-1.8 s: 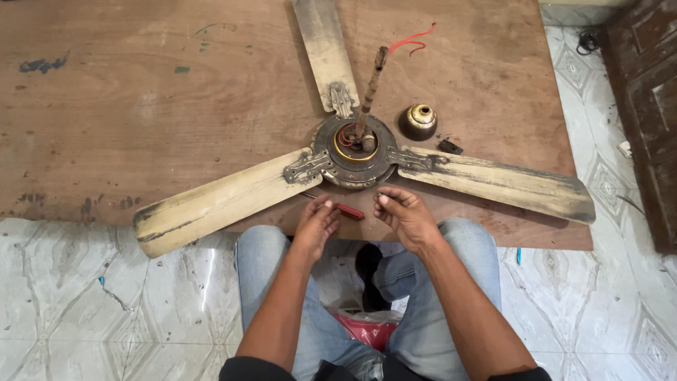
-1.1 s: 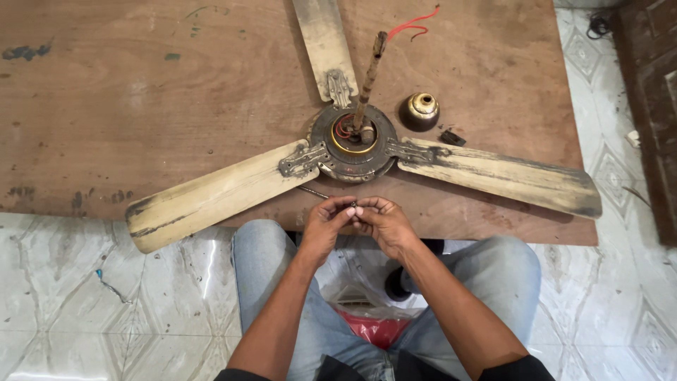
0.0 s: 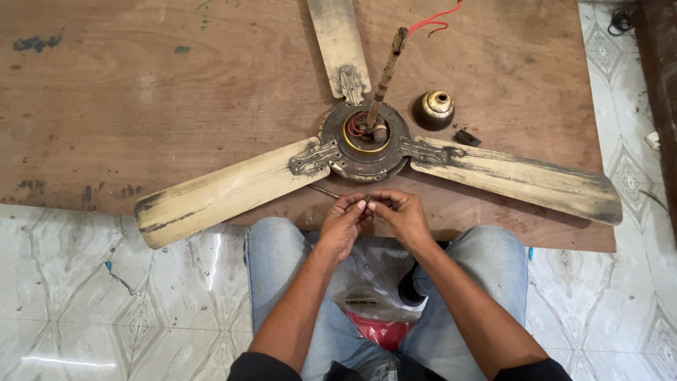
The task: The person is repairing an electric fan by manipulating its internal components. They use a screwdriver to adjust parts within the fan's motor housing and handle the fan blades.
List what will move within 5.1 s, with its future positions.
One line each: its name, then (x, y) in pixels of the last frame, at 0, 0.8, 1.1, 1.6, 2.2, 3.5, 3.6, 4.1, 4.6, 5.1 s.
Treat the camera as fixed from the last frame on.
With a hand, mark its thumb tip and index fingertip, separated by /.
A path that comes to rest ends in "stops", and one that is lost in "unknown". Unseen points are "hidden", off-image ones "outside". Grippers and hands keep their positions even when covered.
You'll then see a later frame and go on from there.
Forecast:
small metal screw with washer: (367, 199) (369, 154) (371, 153) (367, 156) (366, 164) (373, 155) (373, 154) (373, 156) stops
left hand: (361, 203)/(363, 197) (364, 157)/(370, 156) (366, 152)/(372, 152) (361, 155)/(366, 156) (362, 163)/(366, 164) (368, 155)/(373, 155) (367, 155)/(373, 155) (366, 155)/(372, 156) stops
right hand: (371, 204)/(369, 194) (373, 160)/(370, 149) (374, 158)/(371, 149) (370, 162)/(367, 153) (370, 168)/(366, 159) (376, 159)/(372, 151) (376, 157)/(372, 150) (376, 160)/(373, 151) (375, 162)/(371, 153) (377, 165)/(375, 156)

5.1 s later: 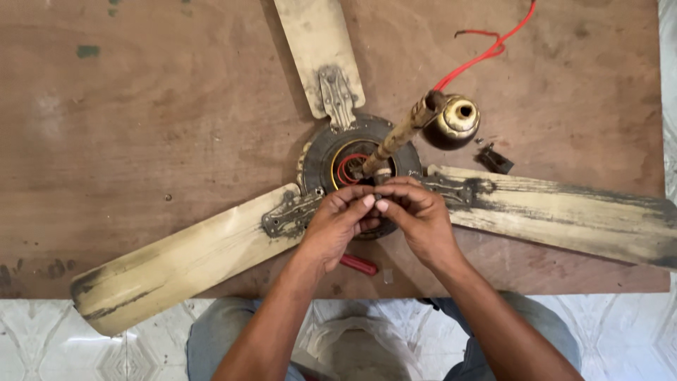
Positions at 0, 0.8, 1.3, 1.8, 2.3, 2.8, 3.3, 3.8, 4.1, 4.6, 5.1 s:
left hand: (369, 197)/(377, 194) (370, 192)/(380, 194) (373, 195)/(379, 194) (381, 207)/(382, 195) (355, 188)/(363, 186) (371, 200)/(374, 191) (374, 206)/(373, 188) (377, 209)/(379, 195) stops
right hand: (382, 207)/(379, 194) (385, 204)/(381, 188) (391, 200)/(384, 190) (392, 199)/(383, 207) (385, 206)/(382, 196) (382, 208)/(380, 190) (387, 202)/(381, 192) (386, 201)/(377, 196) stops

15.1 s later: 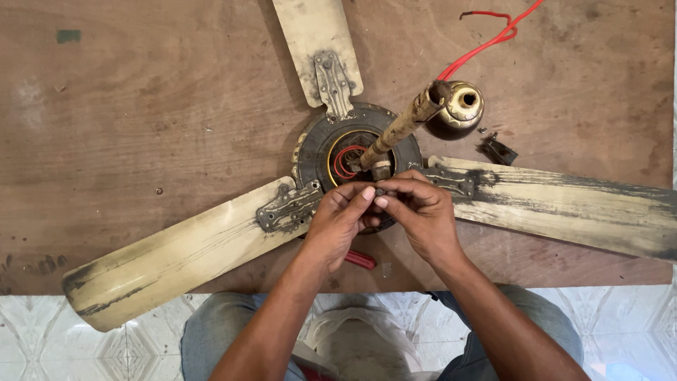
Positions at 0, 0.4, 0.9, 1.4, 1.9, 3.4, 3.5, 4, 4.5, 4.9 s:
small metal screw with washer: (380, 192) (379, 193) (381, 191) (376, 191) (378, 189) (381, 190) (382, 190) (382, 192) (402, 173) (517, 125)
left hand: (369, 189)/(381, 191) (368, 189)/(380, 191) (370, 192)/(377, 195) (365, 187)/(380, 196) (369, 189)/(381, 197) (375, 197)/(375, 189) (376, 198)/(377, 189) (380, 200)/(376, 192) (371, 188)/(375, 186) (371, 181)/(372, 177)
right hand: (380, 202)/(379, 188) (380, 202)/(379, 188) (381, 200)/(380, 189) (379, 201)/(379, 185) (381, 198)/(382, 185) (388, 196)/(385, 186) (387, 197)/(385, 185) (388, 198)/(384, 186) (404, 180)/(405, 170) (526, 129)/(528, 121)

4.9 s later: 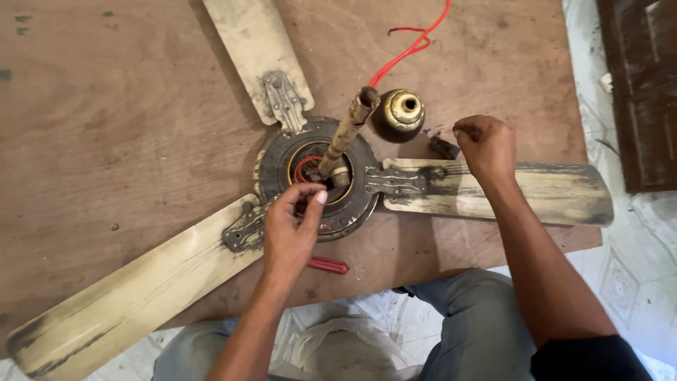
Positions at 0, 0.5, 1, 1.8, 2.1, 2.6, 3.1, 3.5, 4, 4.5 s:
small black fan capacitor: (444, 147) (444, 147) (449, 142) (455, 136) (474, 125) (404, 248) (390, 255) (380, 260) (369, 265) (376, 258)
left hand: (324, 194)/(325, 190) (326, 191)/(326, 186) (325, 191)/(323, 182) (330, 194)/(323, 182) (329, 192)/(322, 182) (333, 198)/(328, 186) (337, 200)/(332, 188) (336, 199)/(329, 187) (337, 200)/(328, 186) (367, 221)/(361, 208)
right hand: (458, 131)/(460, 124) (441, 124)/(440, 118) (427, 137)/(426, 131) (467, 111)/(466, 108) (495, 98)/(495, 94) (419, 215)/(413, 210) (396, 235)/(390, 231) (393, 236)/(390, 228) (384, 247)/(379, 229) (392, 244)/(386, 229)

